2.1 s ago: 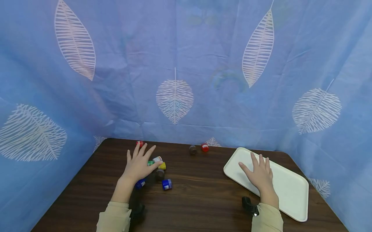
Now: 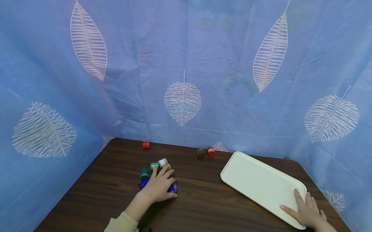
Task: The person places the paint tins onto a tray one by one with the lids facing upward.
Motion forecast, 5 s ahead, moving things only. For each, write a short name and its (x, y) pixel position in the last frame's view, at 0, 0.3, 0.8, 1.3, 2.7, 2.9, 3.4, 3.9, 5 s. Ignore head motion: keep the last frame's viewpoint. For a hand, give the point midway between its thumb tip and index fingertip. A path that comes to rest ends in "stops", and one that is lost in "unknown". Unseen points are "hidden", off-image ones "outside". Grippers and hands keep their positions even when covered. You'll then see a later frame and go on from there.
white rectangular tray: (263, 188) (254, 186) (246, 186) (242, 186) (234, 190) stops
blue paint tin: (173, 188) (173, 188) (176, 188) (182, 184) (224, 156) (230, 154) (243, 154) (251, 165) (251, 172)
left hand: (181, 188) (181, 189) (183, 189) (188, 185) (230, 157) (237, 154) (250, 155) (257, 166) (257, 172)
right hand: (294, 198) (284, 194) (276, 192) (271, 193) (262, 192) unknown

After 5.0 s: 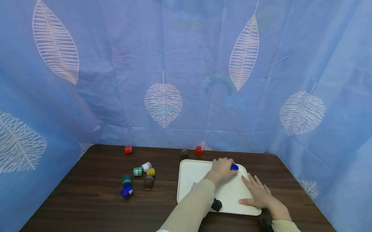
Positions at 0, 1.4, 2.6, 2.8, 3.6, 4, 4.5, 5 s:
red paint tin: (199, 150) hidden hidden hidden (214, 155) (220, 159) (221, 164) (219, 167)
left hand: (240, 169) (209, 147) (207, 152) (209, 152) (218, 155) (224, 159) (227, 164) (224, 167)

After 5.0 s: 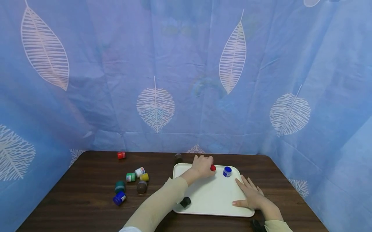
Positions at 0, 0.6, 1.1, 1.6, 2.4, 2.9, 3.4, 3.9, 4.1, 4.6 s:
dark brown paint tin: (178, 158) (178, 158) (178, 158) hidden hidden hidden hidden hidden (185, 157) (190, 164)
left hand: (218, 169) (215, 170) (210, 166) (198, 158) (183, 154) (183, 154) (185, 155) (189, 158) (191, 158) (196, 162)

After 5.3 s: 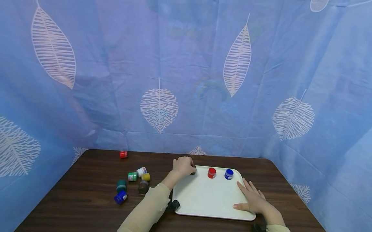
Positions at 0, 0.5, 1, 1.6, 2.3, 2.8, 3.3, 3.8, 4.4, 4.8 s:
brown paint tin: (144, 187) (144, 187) (144, 187) hidden hidden hidden hidden hidden (159, 177) (165, 177)
left hand: (198, 168) (199, 168) (198, 167) (182, 170) (164, 176) (155, 178) (151, 183) (157, 181) (164, 177) (171, 176)

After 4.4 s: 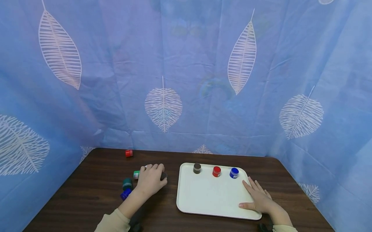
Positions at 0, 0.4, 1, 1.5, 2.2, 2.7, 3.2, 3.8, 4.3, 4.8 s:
brown paint tin: (163, 176) (169, 176) (185, 175) (200, 174) (217, 174) (226, 177) (233, 180) (235, 185) (236, 186) (239, 187)
left hand: (168, 176) (175, 175) (191, 174) (206, 174) (223, 174) (231, 176) (238, 179) (241, 184) (242, 184) (244, 188)

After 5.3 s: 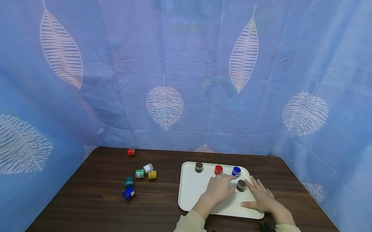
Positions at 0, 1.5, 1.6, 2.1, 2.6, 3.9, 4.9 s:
yellow paint tin: (152, 175) (152, 175) (152, 175) (152, 175) (152, 175) (155, 172) (173, 162)
left hand: (240, 181) (188, 159) (184, 159) (162, 164) (158, 170) (159, 172) (180, 160)

